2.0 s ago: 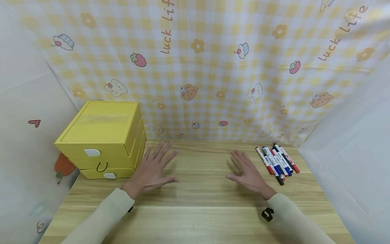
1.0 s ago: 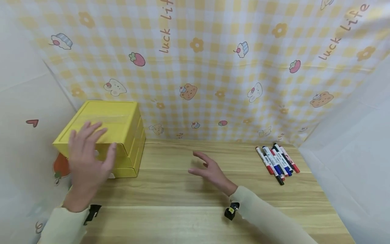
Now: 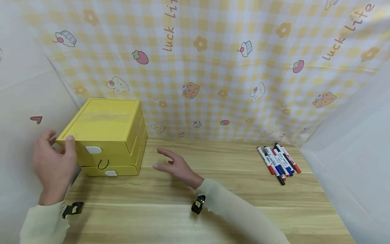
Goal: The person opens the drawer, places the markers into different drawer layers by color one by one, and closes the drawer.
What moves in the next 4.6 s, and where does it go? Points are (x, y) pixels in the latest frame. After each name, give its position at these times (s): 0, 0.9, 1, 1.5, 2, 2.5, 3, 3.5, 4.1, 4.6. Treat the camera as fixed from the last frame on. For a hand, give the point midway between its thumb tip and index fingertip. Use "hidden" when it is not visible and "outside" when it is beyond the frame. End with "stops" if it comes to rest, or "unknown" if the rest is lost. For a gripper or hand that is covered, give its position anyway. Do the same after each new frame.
yellow drawer cabinet: (106, 135) (106, 135) (106, 135) (107, 136) (110, 136) (117, 137) (124, 137) (131, 138) (142, 139) (153, 140)
yellow drawer with white handle: (94, 148) (94, 148) (95, 148) (95, 148) (99, 148) (107, 150) (116, 150) (124, 151) (137, 153) (149, 153)
left hand: (54, 135) (60, 137) (60, 137) (61, 137) (68, 135) (76, 135) (86, 135) (96, 135) (110, 135) (122, 136)
right hand: (153, 157) (131, 156) (131, 156) (132, 157) (134, 158) (142, 158) (150, 159) (157, 159) (167, 160) (176, 162)

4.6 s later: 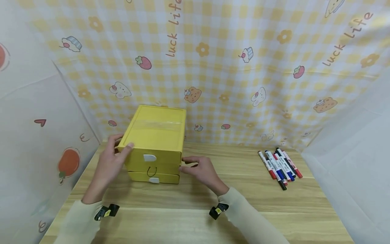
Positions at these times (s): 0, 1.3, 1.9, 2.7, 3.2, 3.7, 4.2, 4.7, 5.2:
yellow drawer cabinet: (155, 143) (183, 144) (197, 144) (208, 143) stops
yellow drawer with white handle: (151, 156) (182, 157) (197, 156) (210, 156) stops
left hand: (125, 139) (158, 142) (173, 142) (185, 143) (182, 142) (180, 143) (179, 144) (178, 146) (178, 147)
right hand: (178, 165) (205, 167) (217, 165) (228, 165) (230, 164) (233, 168) (220, 162) (213, 160) (212, 159)

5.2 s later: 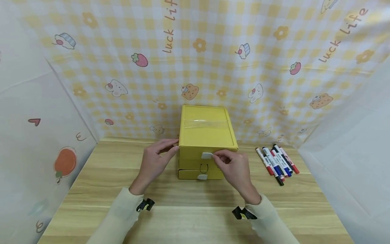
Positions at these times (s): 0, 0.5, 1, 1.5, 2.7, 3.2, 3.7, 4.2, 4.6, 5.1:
yellow drawer with white handle: (207, 153) (208, 155) (208, 159) (209, 163) (210, 173) stops
right hand: (211, 157) (212, 160) (213, 167) (213, 175) (216, 199) (214, 201) (232, 181) (244, 158) (253, 155) (268, 160)

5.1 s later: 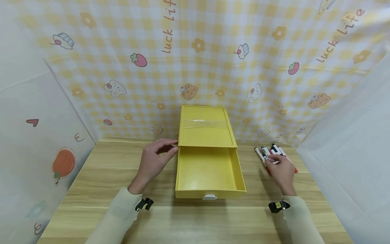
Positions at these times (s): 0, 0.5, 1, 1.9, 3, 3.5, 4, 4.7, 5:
blue-capped white marker: (271, 160) (271, 160) (271, 160) (268, 156) (260, 152) (258, 151) (254, 152) (229, 155) (221, 156)
right hand: (267, 160) (272, 165) (272, 167) (271, 163) (264, 160) (262, 158) (258, 160) (234, 159) (226, 159)

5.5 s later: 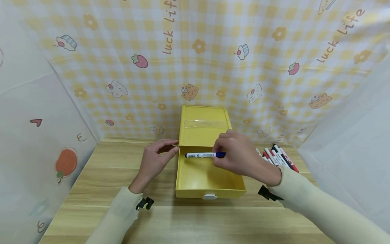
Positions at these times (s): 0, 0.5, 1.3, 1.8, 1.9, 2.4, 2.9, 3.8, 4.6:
blue-capped white marker: (207, 155) (203, 157) (199, 169) (199, 173) (199, 173) (199, 176) stops
right hand: (213, 156) (207, 160) (206, 174) (204, 177) (204, 176) (203, 178) (202, 180) (218, 164) (258, 148)

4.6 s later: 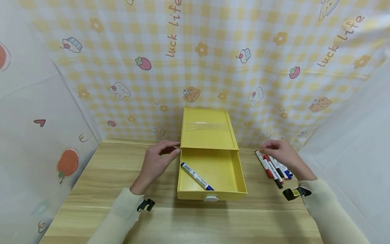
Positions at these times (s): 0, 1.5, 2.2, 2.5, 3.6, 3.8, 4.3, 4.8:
blue-capped white marker: (283, 165) (283, 165) (282, 165) (281, 165) (273, 156) (269, 153) (263, 150) (258, 149)
right hand: (259, 150) (290, 174) (286, 177) (285, 178) (278, 167) (274, 165) (269, 161) (267, 160)

